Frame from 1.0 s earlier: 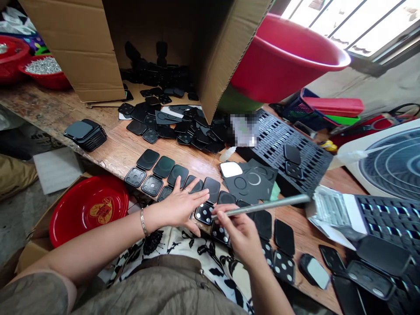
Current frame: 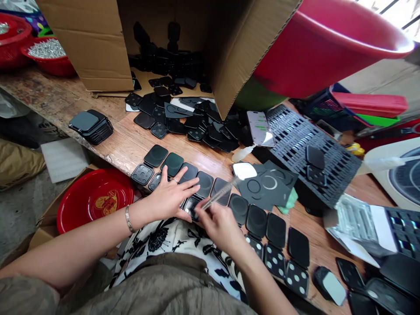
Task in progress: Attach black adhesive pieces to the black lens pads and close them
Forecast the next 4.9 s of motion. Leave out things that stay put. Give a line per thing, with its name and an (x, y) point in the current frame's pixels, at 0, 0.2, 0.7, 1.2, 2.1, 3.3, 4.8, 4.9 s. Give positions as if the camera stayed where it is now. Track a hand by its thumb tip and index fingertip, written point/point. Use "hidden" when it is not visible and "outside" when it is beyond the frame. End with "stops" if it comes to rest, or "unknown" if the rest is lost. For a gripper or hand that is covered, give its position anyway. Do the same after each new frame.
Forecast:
silver rod of stacked metal discs: (220, 193) (271, 216) (209, 196) (220, 200) (217, 219) (248, 203) (252, 201) (230, 191)
left hand: (192, 221)/(202, 190) (192, 221)/(203, 190) (192, 220)/(202, 187) (192, 220)/(203, 189) (191, 220)/(203, 188) (192, 220)/(202, 189) (171, 209)/(185, 177) (171, 210)/(185, 182)
right hand: (198, 211)/(196, 216) (209, 213)/(205, 212) (193, 198)/(188, 200) (197, 208)/(194, 212) (199, 214)/(195, 218) (209, 218)/(207, 222) (210, 206)/(210, 204) (195, 198)/(194, 198)

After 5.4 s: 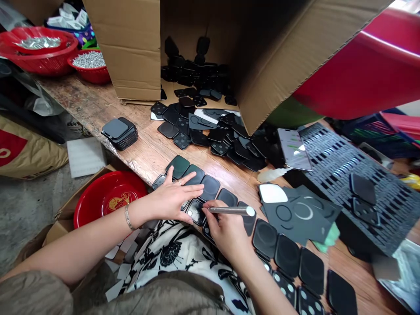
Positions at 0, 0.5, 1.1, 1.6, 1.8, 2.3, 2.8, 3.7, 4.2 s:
silver rod of stacked metal discs: (230, 211) (233, 203) (218, 198) (211, 193) (227, 200) (220, 208) (222, 222) (249, 220) (260, 241)
black hinged square case: (224, 205) (224, 205) (224, 205) (224, 205) (224, 205) (224, 205) (224, 205) (216, 219) (228, 219)
right hand: (206, 208)/(202, 209) (203, 214)/(202, 220) (196, 202)/(193, 202) (195, 209)/(192, 211) (199, 211)/(198, 214) (198, 219)/(196, 224) (199, 221)/(196, 227) (216, 226)/(212, 232) (233, 234)/(230, 244)

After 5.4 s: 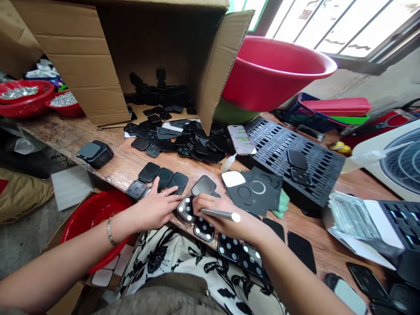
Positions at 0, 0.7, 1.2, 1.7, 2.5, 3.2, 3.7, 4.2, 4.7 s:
silver rod of stacked metal discs: (220, 214) (201, 197) (252, 198) (170, 189) (166, 191) (209, 178) (176, 176) (163, 177) (156, 175)
left hand: (173, 213)/(185, 206) (184, 220)/(194, 198) (169, 208)/(180, 179) (154, 210)/(168, 191) (158, 213)/(170, 195) (165, 222)/(172, 193) (144, 193)/(156, 179) (146, 200)/(158, 183) (145, 200)/(156, 167)
right hand: (199, 211)/(196, 219) (193, 207)/(190, 209) (210, 208)/(205, 205) (157, 200)/(155, 202) (155, 206)/(157, 212) (181, 188)/(181, 191) (157, 187)/(157, 188) (152, 190)/(152, 195) (146, 183)/(143, 184)

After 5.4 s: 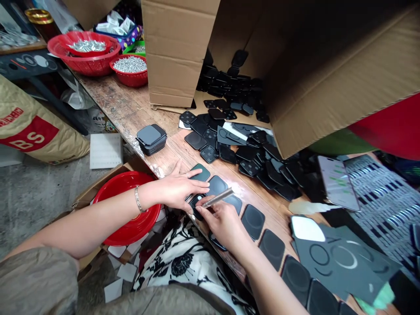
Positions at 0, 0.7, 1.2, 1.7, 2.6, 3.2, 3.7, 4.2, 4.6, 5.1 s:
silver rod of stacked metal discs: (217, 198) (243, 198) (209, 198) (227, 211) (266, 208) (198, 174) (193, 179) (201, 185) (198, 178) (194, 183)
left hand: (192, 212)/(212, 194) (192, 210)/(212, 193) (192, 216)/(212, 191) (196, 215)/(212, 192) (195, 216)/(215, 194) (175, 199)/(193, 165) (176, 198)/(192, 173) stops
right hand: (200, 204)/(197, 208) (206, 207)/(202, 207) (193, 203)/(190, 208) (205, 211)/(202, 216) (221, 212)/(215, 214) (182, 181)/(179, 182) (180, 187)/(179, 191) (188, 187)/(184, 192) (183, 192)/(182, 199) (180, 186)/(178, 190)

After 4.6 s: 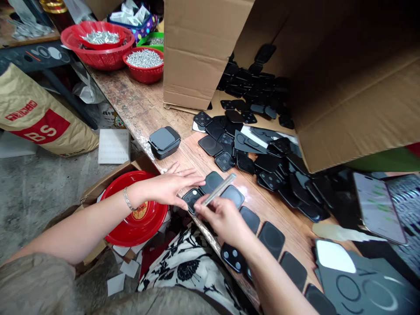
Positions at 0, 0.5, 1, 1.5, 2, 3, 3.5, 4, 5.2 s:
silver rod of stacked metal discs: (217, 192) (212, 197) (218, 207) (230, 195) (204, 185) hidden outside outside outside
small white glue bottle: (333, 233) (333, 233) (333, 233) (333, 233) (333, 233) (333, 233) (333, 233) (333, 233) (346, 226)
left hand: (189, 207)/(209, 183) (188, 207)/(208, 183) (188, 208)/(208, 185) (187, 208)/(207, 184) (186, 208)/(206, 184) (276, 281)/(298, 269) (282, 300)/(307, 294) outside outside
right hand: (197, 204)/(196, 212) (194, 196)/(191, 200) (197, 208)/(193, 211) (196, 203)/(194, 207) (184, 201)/(187, 206) outside outside outside (343, 227)/(349, 223)

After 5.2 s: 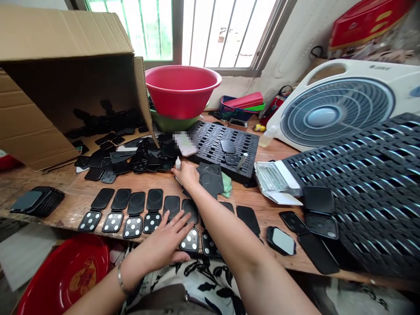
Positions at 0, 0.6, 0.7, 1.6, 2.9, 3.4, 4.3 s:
small white glue bottle: (178, 165) (278, 237) (291, 253) (290, 273) (261, 255) (261, 255) (232, 248)
left hand: (188, 261)/(196, 225) (225, 270)/(236, 248) (228, 277)/(241, 255) (242, 279)/(253, 259) (223, 270)/(230, 256) (216, 269)/(225, 255) (195, 261)/(203, 249)
right hand: (170, 168)/(176, 164) (278, 247)/(272, 234) (290, 259)/(286, 248) (280, 268)/(283, 260) (251, 250)/(253, 243) (248, 251)/(250, 243) (222, 246)/(222, 239)

